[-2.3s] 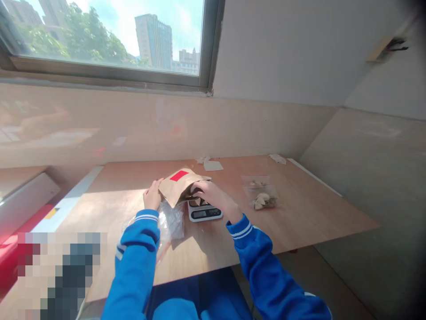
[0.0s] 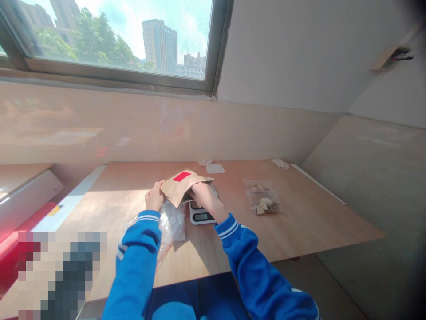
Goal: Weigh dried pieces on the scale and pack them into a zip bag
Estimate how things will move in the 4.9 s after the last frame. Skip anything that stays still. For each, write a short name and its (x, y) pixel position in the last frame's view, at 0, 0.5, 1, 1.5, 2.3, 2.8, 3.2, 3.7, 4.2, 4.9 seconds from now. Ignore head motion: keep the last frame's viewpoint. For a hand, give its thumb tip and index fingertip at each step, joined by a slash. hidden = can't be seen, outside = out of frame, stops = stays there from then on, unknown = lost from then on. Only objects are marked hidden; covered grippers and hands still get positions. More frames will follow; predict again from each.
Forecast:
brown paper pouch with red label: (180, 186) (181, 182) (181, 175) (180, 175) (176, 168) (173, 166) stops
clear zip bag: hidden hidden hidden hidden hidden hidden (167, 217) (167, 220) (184, 212) (185, 203)
left hand: (163, 191)/(166, 181) (163, 190)/(165, 182) (163, 189)/(164, 183) (164, 190)/(163, 183) (164, 189)/(163, 185) (161, 189)/(158, 186) (169, 221)/(164, 225) (166, 227)/(165, 232) (177, 210)/(173, 214) (174, 190)/(172, 200)

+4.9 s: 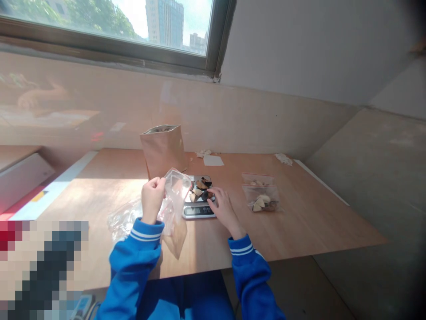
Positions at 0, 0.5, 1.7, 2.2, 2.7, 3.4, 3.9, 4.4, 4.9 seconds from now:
clear zip bag: (174, 197) (172, 202) (176, 207) (177, 206) (179, 207) (177, 204) stops
batch of dried pieces: (201, 190) (199, 188) (198, 190) (189, 185) (182, 200) (179, 200) (178, 203) (177, 201) (177, 198)
left hand: (163, 182)/(160, 193) (159, 188)/(159, 198) (166, 191)/(164, 202) stops
right hand: (211, 199)/(207, 191) (212, 197)/(210, 196) (194, 202)/(190, 197) (192, 174)/(191, 174) (191, 190)/(187, 183) (194, 180)/(192, 180) (179, 180)/(177, 175) (180, 185)/(173, 180) (196, 179)/(189, 173)

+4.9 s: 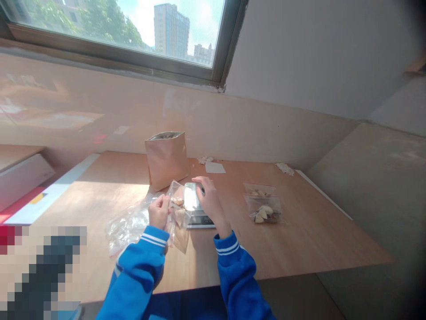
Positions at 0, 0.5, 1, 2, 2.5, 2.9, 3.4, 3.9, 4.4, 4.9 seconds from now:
clear zip bag: (177, 212) (177, 212) (180, 213) (181, 213) (175, 205) (190, 208) (202, 233) stops
batch of dried pieces: (178, 205) (177, 206) (182, 205) (183, 210) (177, 214) (196, 215) (205, 240) (207, 241) (205, 238) (204, 237)
left hand: (167, 196)/(166, 209) (167, 196)/(166, 209) (173, 199)/(171, 214) (172, 196)/(171, 208) (159, 191)/(155, 206) (176, 203)/(180, 218) (192, 218)/(197, 212) (185, 219)/(185, 216) (184, 220)/(184, 217) (181, 220)/(181, 219)
right hand: (198, 188)/(191, 181) (203, 194)/(200, 193) (181, 198)/(181, 199) (177, 190)/(170, 184) (193, 196)/(189, 189) (207, 203)/(197, 201) (220, 224)/(206, 219) (235, 221)/(225, 219) (234, 223)/(225, 221) (233, 224)/(226, 225)

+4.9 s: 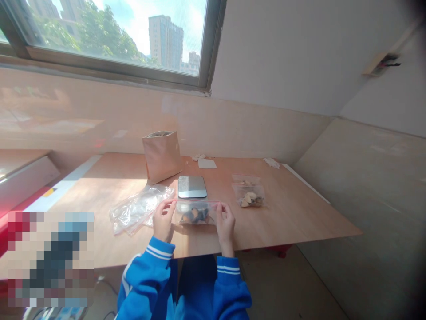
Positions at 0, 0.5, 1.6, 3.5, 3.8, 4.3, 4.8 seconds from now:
clear zip bag: (196, 213) (195, 213) (196, 217) (194, 222) stops
batch of dried pieces: (196, 216) (195, 217) (196, 221) (195, 226) stops
left hand: (176, 202)/(176, 203) (181, 204)/(181, 204) (186, 207)/(184, 209) (190, 209)/(189, 211) (194, 213)/(193, 215) stops
right hand: (220, 204)/(215, 207) (214, 205)/(212, 205) (212, 206)/(210, 206) (204, 211)/(203, 211) (202, 212)/(202, 212) (201, 212)/(201, 212) (200, 211)/(199, 209)

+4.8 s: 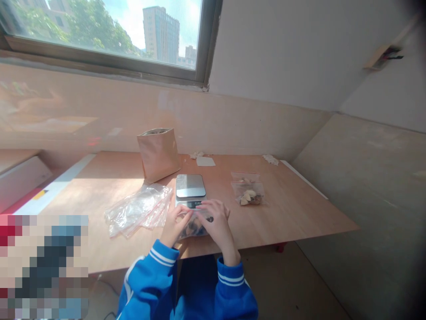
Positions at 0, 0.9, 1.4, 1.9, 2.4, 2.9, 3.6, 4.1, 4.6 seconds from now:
clear zip bag: (193, 224) (192, 223) (193, 221) (194, 221) (193, 222) (191, 219) (213, 220) (254, 208) (252, 203)
batch of dried pieces: (193, 228) (192, 226) (193, 224) (194, 223) (193, 225) (191, 221) (215, 221) (255, 212) hidden
left hand: (192, 211)/(192, 214) (191, 209)/(190, 213) (190, 208)/(190, 209) (189, 209)/(189, 208) (192, 210)/(191, 211) (178, 204)/(184, 208) (183, 203)/(193, 206) (158, 176)/(132, 169) (155, 177)/(151, 171)
right hand: (199, 211)/(198, 209) (196, 209)/(192, 213) (198, 208)/(195, 211) (202, 208)/(198, 213) (199, 208)/(194, 213) (202, 207)/(200, 211) (243, 201)/(235, 208) (273, 191)/(276, 195) (246, 192)/(249, 187)

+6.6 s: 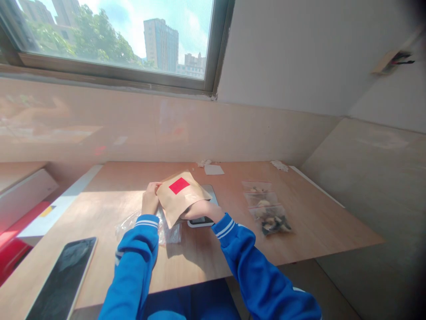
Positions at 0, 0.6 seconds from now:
right hand: (177, 217)/(170, 204) (186, 209)/(181, 207)

